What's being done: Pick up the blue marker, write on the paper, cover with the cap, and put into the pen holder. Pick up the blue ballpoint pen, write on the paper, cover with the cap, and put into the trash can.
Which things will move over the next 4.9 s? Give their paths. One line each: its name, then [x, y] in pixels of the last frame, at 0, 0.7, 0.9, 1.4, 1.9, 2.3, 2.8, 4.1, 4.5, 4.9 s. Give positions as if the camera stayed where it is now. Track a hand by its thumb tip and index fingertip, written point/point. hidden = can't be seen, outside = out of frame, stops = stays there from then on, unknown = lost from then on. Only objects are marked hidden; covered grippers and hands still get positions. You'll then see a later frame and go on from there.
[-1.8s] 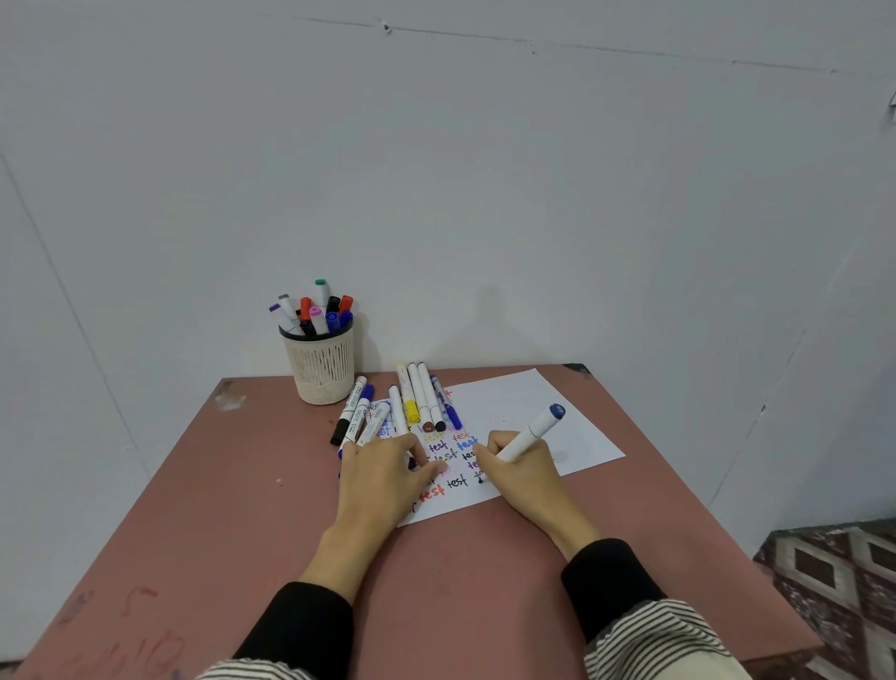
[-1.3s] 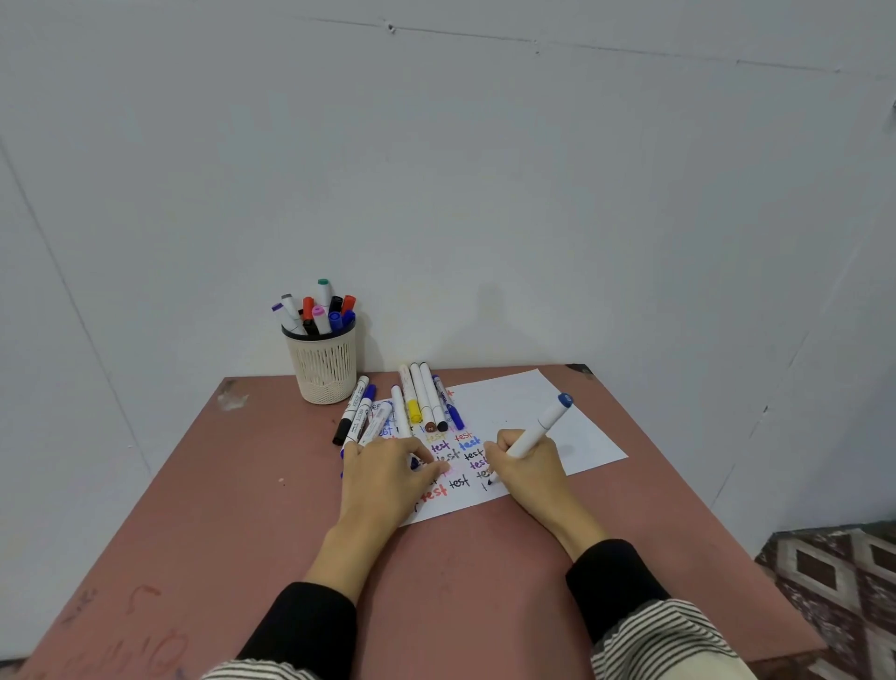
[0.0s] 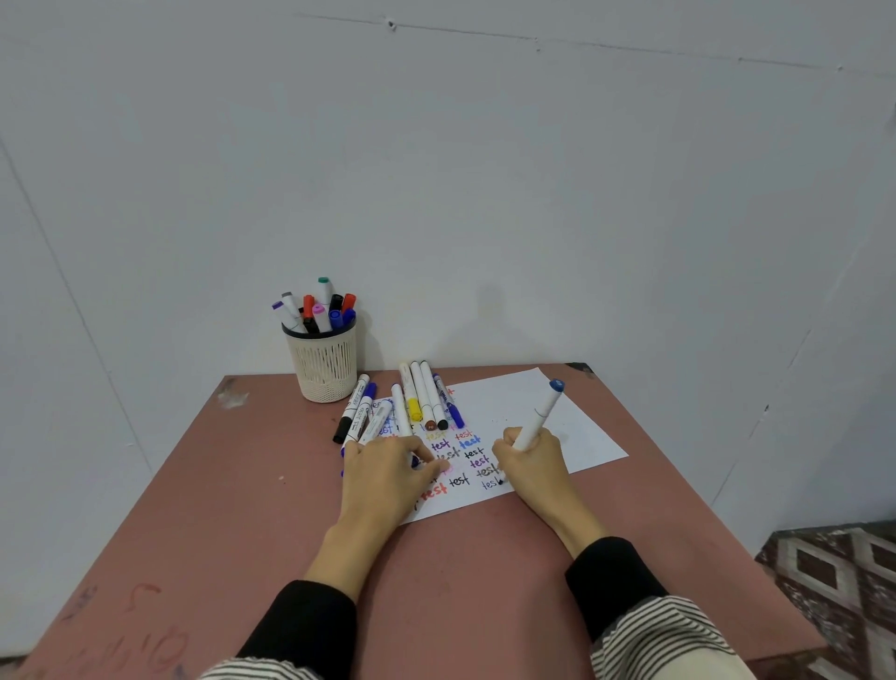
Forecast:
white marker with blue ends: [533, 425] [556, 421] [540, 408] [475, 393] [466, 401] [466, 403] [418, 381] [314, 320] stops
blue ballpoint pen: [448, 401] [448, 401] [448, 401] [448, 401] [448, 401] [448, 401] [448, 401] [448, 401] [440, 388] [483, 373]
left hand: [451, 446]/[433, 452] [417, 423]/[418, 422] [403, 414]/[413, 416] [392, 395]/[397, 367] [412, 400]/[421, 397] [413, 401]/[422, 401] [368, 368]/[364, 358] [354, 387]/[358, 374] [381, 400]/[381, 390] [386, 397]/[390, 390]
right hand: [499, 447]/[522, 454] [525, 395]/[520, 430] [515, 375]/[510, 409] [475, 375]/[462, 388] [468, 379]/[471, 396] [468, 384]/[472, 398] [492, 362]/[481, 382] [432, 419]/[428, 395] [455, 389]/[454, 394] [478, 384]/[479, 379]

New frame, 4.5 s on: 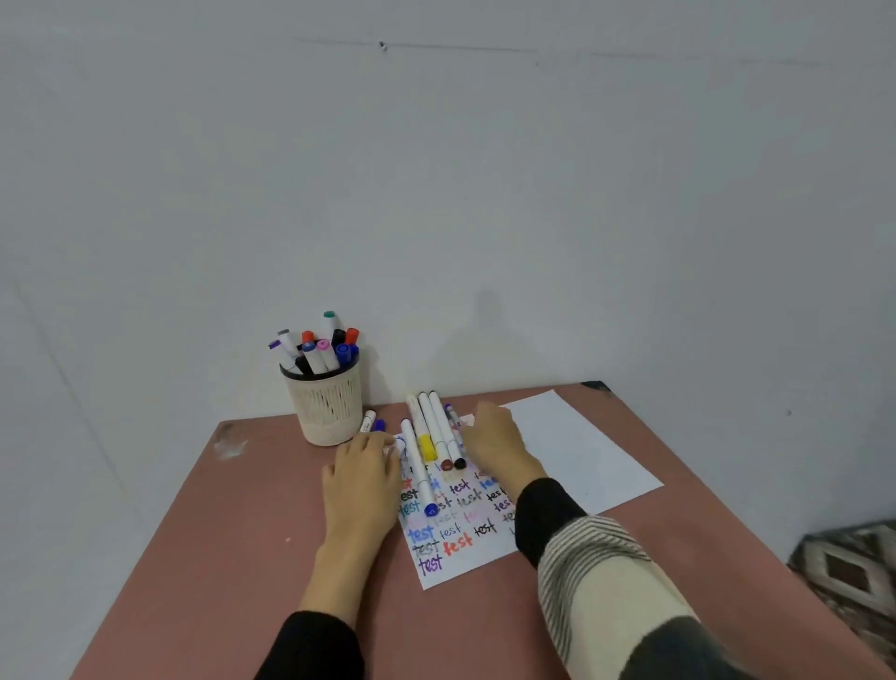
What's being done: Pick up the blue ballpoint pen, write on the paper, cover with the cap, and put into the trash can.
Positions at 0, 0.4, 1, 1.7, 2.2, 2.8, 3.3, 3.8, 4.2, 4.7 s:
blue ballpoint pen: [456, 425] [502, 409] [517, 461] [528, 475] [536, 472] [516, 434] [537, 464] [538, 422] [529, 428] [531, 431]
white paper sheet with test words: [540, 460] [540, 460] [540, 460] [540, 460] [540, 460] [513, 477] [531, 500] stops
left hand: [392, 441]/[391, 430] [398, 439]/[402, 430] [485, 463]/[480, 458] [504, 476]/[472, 502] [511, 482]/[469, 494] [459, 449]/[467, 438] [463, 466]/[468, 455] [462, 474]/[469, 447] stops
right hand: [471, 423]/[470, 428] [496, 417]/[497, 412] [507, 417]/[543, 459] [525, 454]/[556, 459] [505, 430]/[542, 468] [513, 445]/[496, 428] [542, 477]/[516, 453] [515, 413]/[508, 421] [509, 431]/[514, 441] [511, 432]/[517, 443]

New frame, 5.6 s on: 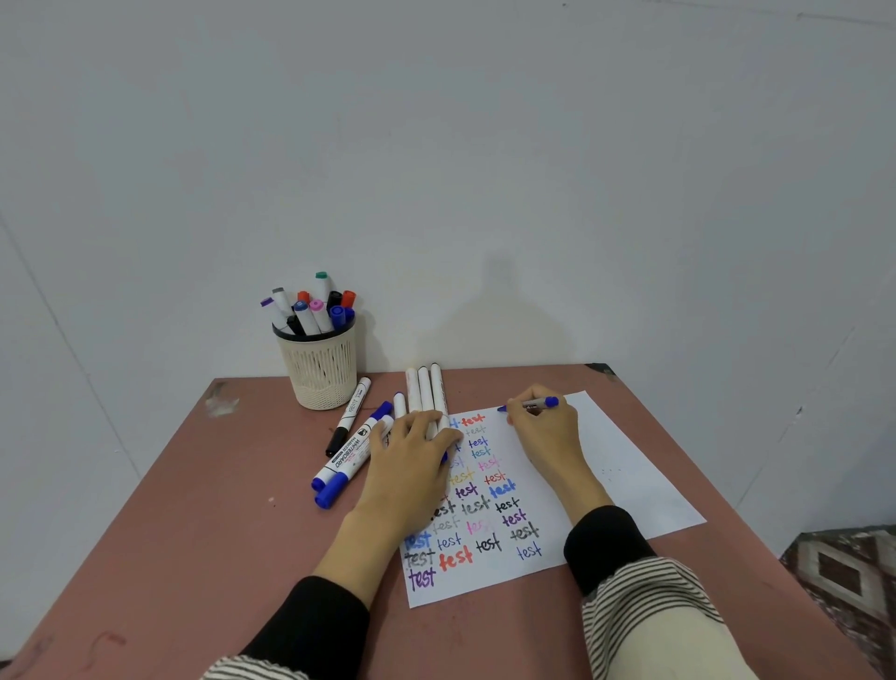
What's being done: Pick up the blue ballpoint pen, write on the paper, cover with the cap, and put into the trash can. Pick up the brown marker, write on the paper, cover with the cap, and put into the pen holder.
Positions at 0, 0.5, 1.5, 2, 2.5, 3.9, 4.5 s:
blue ballpoint pen: [528, 404] [535, 401] [479, 400] [484, 396] [477, 407] outside hidden
left hand: [453, 445]/[460, 420] [454, 441]/[463, 418] [429, 406]/[436, 400] [434, 411]/[435, 403] [432, 417]/[443, 415] [763, 516]/[738, 484] [775, 535]/[743, 497]
right hand: [513, 404]/[515, 417] [517, 399]/[517, 408] [486, 387]/[481, 397] [494, 381]/[503, 396] [473, 394]/[483, 411] outside outside

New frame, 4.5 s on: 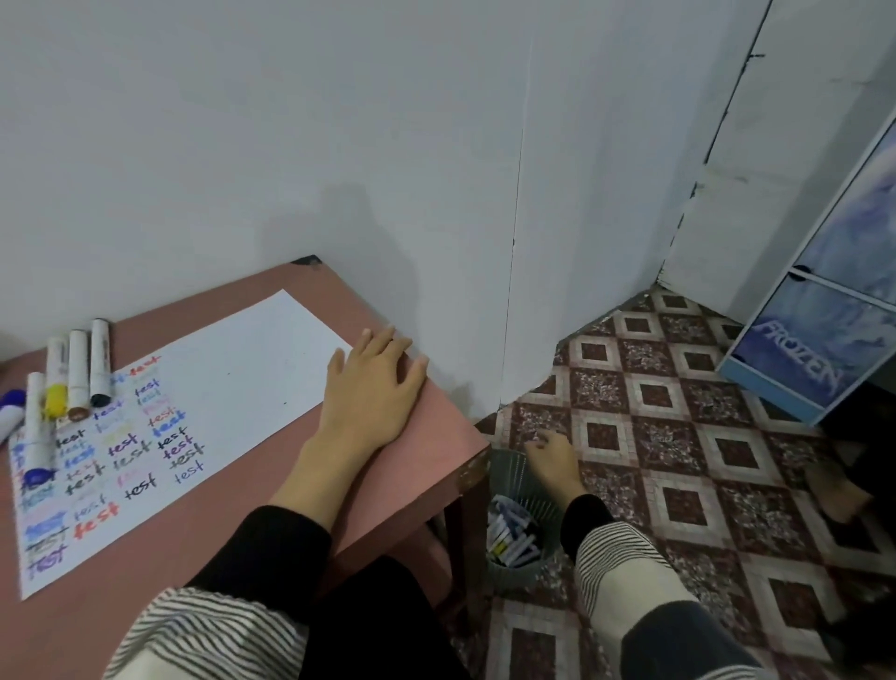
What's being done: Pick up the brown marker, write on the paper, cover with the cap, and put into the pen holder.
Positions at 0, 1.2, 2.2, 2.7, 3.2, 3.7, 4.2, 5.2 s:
white marker with dark brown ends: [62, 359] [62, 359] [164, 330] [184, 332] [224, 301] [198, 311] [198, 309] [209, 302]
white paper sheet with test words: [182, 411] [182, 411] [182, 411] [182, 411] [219, 404] [232, 412] stops
left hand: [419, 354]/[409, 333] [101, 374]/[78, 379] [130, 362]/[143, 370] [152, 368]/[165, 367] [143, 380]/[136, 378] [135, 377]/[139, 379] [130, 378]/[135, 367] [134, 379]/[136, 371]
right hand: [530, 449]/[532, 440] [215, 341]/[226, 317] [148, 287]/[201, 309] [170, 307]/[181, 334] [186, 288]/[186, 308] [166, 323]/[192, 344] [184, 330]/[193, 333] [196, 320]/[200, 328]

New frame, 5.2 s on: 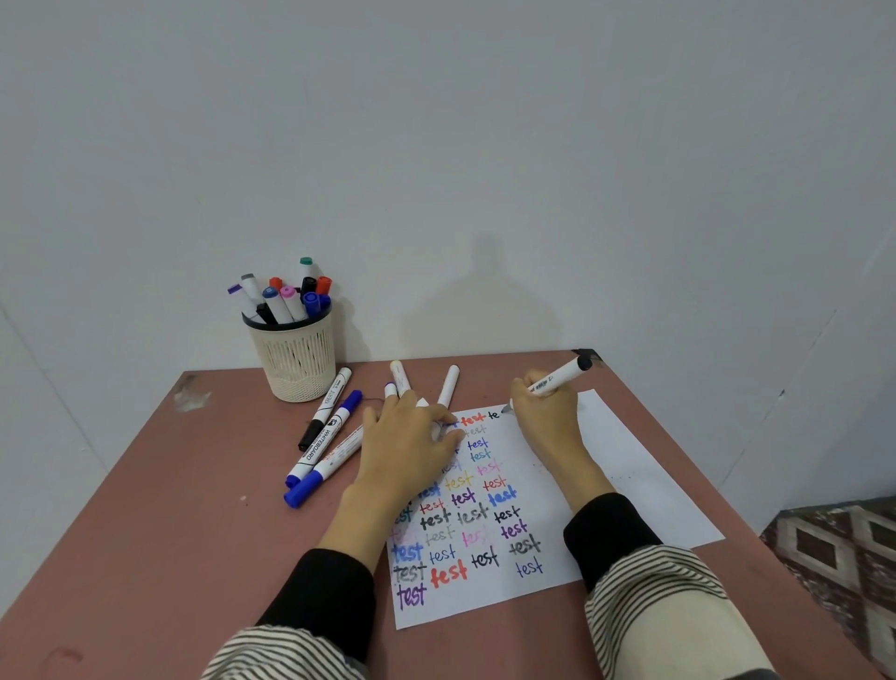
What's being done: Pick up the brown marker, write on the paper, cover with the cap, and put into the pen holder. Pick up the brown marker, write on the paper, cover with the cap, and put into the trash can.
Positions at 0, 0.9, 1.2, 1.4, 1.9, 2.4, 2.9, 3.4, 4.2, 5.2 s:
white marker with dark brown ends: [552, 381] [562, 381] [562, 387] [544, 379] [516, 383] [518, 380] [512, 381] [394, 347] [295, 290] [300, 306]
white marker with reddish brown ends: [447, 390] [447, 390] [447, 390] [447, 390] [447, 390] [447, 390] [447, 390] [447, 390] [447, 390] [428, 413]
white paper sheet with test words: [531, 489] [531, 489] [510, 480] stops
left hand: [462, 422]/[454, 412] [459, 421]/[455, 410] [439, 408]/[456, 371] [427, 400]/[439, 370] [459, 402]/[457, 389] [469, 398]/[470, 381] [463, 394]/[459, 380] [356, 330]/[346, 309] [286, 287]/[295, 294] [370, 406]/[375, 394]
right hand: [518, 387]/[528, 399] [522, 376]/[534, 397] [512, 365]/[526, 388] [537, 345]/[505, 373] [512, 355]/[523, 378] [511, 361]/[529, 382] [503, 361]/[518, 382] [484, 399]/[480, 401] [454, 417]/[452, 393] [435, 375]/[449, 388]

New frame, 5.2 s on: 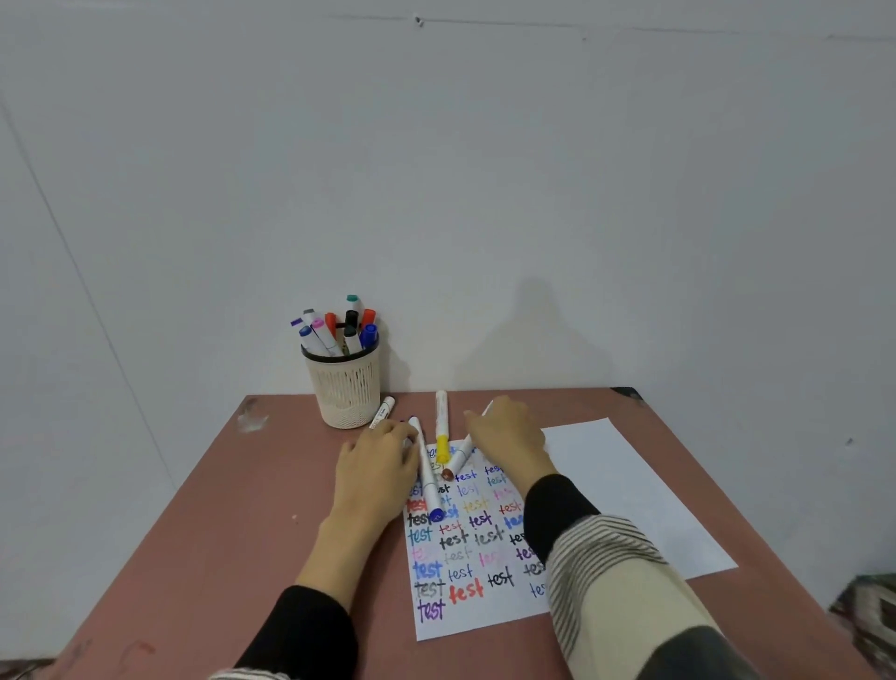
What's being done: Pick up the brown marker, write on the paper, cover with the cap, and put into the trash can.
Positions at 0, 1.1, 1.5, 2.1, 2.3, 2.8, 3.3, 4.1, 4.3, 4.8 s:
white marker with reddish brown ends: [466, 447] [490, 447] [582, 415] [543, 448] [548, 446] [584, 427] [558, 435] [564, 430] stops
left hand: [411, 436]/[416, 424] [455, 441]/[467, 435] [460, 430]/[456, 400] [503, 461]/[484, 466] [502, 464]/[485, 466] [477, 460]/[462, 451] stops
right hand: [472, 408]/[485, 421] [496, 443]/[498, 431] [555, 401]/[555, 401] [534, 426]/[554, 435] [533, 411]/[555, 432] [539, 398]/[543, 426] [515, 422]/[532, 453] [527, 423]/[536, 447] stops

